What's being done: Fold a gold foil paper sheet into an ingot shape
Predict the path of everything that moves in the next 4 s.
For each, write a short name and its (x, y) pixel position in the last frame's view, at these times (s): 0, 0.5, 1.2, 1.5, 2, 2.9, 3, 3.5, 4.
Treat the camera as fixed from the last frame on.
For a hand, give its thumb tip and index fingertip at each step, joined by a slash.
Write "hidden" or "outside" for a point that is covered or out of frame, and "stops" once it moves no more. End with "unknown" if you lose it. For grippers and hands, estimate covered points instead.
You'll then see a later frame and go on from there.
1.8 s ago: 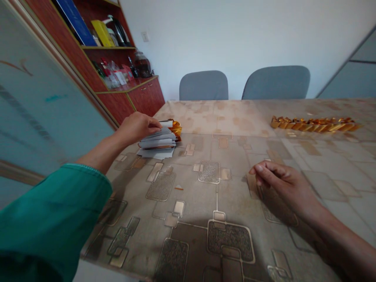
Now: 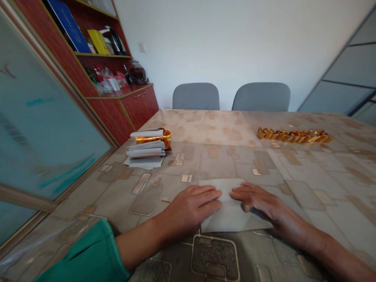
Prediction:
gold foil paper sheet: (228, 205) (225, 197) (229, 196) (227, 197) (226, 202) (224, 201) (223, 201) (217, 192) (220, 189)
left hand: (214, 210)/(220, 206) (210, 209)/(210, 210) (224, 224)/(228, 191) (238, 278)/(235, 211) (238, 267)/(233, 212) (231, 277)/(232, 219) (228, 281)/(231, 222) (177, 201)/(186, 185) (214, 202)/(215, 201)
right hand: (254, 214)/(243, 214) (245, 212)/(237, 207) (236, 194)/(243, 201) (242, 188)/(249, 206) (239, 191)/(244, 202) (234, 205)/(233, 209) (236, 206)/(234, 211) (227, 201)/(221, 193) (230, 210)/(224, 201)

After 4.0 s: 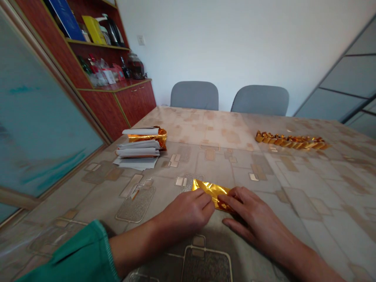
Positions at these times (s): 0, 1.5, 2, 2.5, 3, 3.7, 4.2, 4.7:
gold foil paper sheet: (216, 195) (224, 211) (225, 210) (223, 213) (223, 213) (221, 212) (227, 213) (225, 215)
left hand: (210, 208)/(210, 208) (214, 218)/(219, 227) (207, 220)/(210, 209) (209, 208)/(206, 208) (209, 208)/(204, 205) (208, 205)/(203, 204) (221, 252)/(235, 224) (216, 281)/(234, 224)
right hand: (226, 218)/(220, 208) (220, 238)/(214, 232) (228, 221)/(229, 233) (229, 219)/(229, 230) (231, 219)/(230, 228) (229, 222)/(215, 212) (233, 223)/(221, 190) (233, 224)/(222, 191)

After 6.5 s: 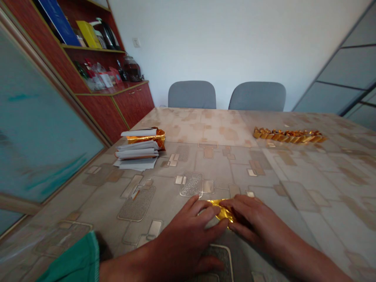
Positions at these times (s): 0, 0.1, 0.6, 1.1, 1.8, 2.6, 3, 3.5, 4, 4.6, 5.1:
gold foil paper sheet: (223, 211) (224, 211) (223, 205) (221, 204) (220, 203) (215, 199) (216, 199) (221, 198) (234, 196) (215, 217) (216, 217)
left hand: (223, 277)/(232, 225) (224, 279)/(234, 227) (200, 235)/(214, 212) (207, 225)/(219, 211) (221, 212)/(215, 210) (209, 201)/(210, 194) (212, 197)/(215, 190) (209, 193)/(212, 192) (213, 184)/(214, 187) (216, 200)/(217, 208) (219, 226)/(220, 211)
right hand: (228, 223)/(218, 214) (228, 225)/(220, 214) (244, 220)/(236, 217) (243, 229)/(227, 217) (230, 222)/(222, 214) (221, 216)/(206, 205) (218, 220)/(208, 213) (233, 203)/(229, 193) (238, 200)/(238, 206) (224, 232)/(219, 235) (226, 229)/(220, 226)

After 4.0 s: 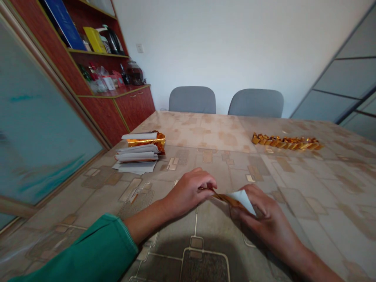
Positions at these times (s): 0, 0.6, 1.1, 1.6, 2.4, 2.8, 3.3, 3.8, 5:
gold foil paper sheet: (233, 201) (213, 223) (214, 223) (226, 204) (216, 212) (218, 217) (214, 226) (212, 224) (214, 222)
left hand: (212, 189)/(213, 192) (215, 205)/(216, 213) (217, 233)/(219, 217) (210, 203)/(214, 201) (185, 211)/(192, 214) (205, 219)/(210, 214) (216, 224)/(222, 218) (209, 213)/(212, 216) outside/(215, 246)
right hand: (236, 206)/(236, 213) (223, 239)/(217, 241) (224, 236)/(219, 232) (233, 212)/(227, 210) (233, 212)/(225, 216) (237, 237)/(220, 222) (219, 247)/(207, 245) (216, 228)/(223, 231) (217, 226)/(219, 227)

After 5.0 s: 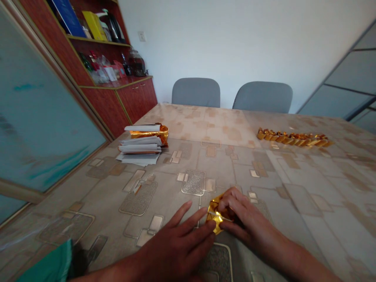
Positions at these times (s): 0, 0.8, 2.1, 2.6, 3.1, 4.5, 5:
gold foil paper sheet: (216, 215) (222, 211) (223, 211) (223, 211) (222, 213) (209, 187) (213, 193)
left hand: outside/(217, 237) (221, 224)/(216, 230) (220, 222)/(224, 209) (220, 223)/(223, 210) (216, 221)/(222, 198) (207, 181)/(196, 183) (208, 187)/(207, 177)
right hand: (220, 218)/(221, 220) (224, 202)/(218, 200) (225, 204)/(222, 196) (225, 196)/(225, 190) (227, 198)/(225, 200) (218, 198)/(217, 197) (226, 195)/(212, 198)

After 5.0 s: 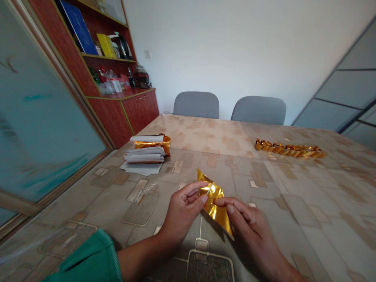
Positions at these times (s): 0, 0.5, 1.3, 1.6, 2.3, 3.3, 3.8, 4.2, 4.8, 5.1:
gold foil paper sheet: (214, 203) (210, 206) (208, 208) (216, 216) (214, 222) (215, 218) (214, 216) (218, 215) stops
left hand: (210, 197)/(209, 187) (209, 197)/(208, 188) (213, 207)/(209, 207) (213, 212)/(214, 219) (194, 228)/(206, 228) (208, 220)/(208, 227) (208, 227)/(209, 230) (207, 229)/(215, 224) (204, 229)/(217, 221) (205, 233)/(220, 220)
right hand: (227, 205)/(214, 208) (224, 217)/(207, 215) (231, 207)/(227, 205) (233, 222)/(228, 228) (223, 232)/(219, 232) (221, 212)/(222, 214) (220, 211)/(222, 215) (218, 210)/(221, 213) (216, 209)/(220, 212) (215, 207)/(220, 207)

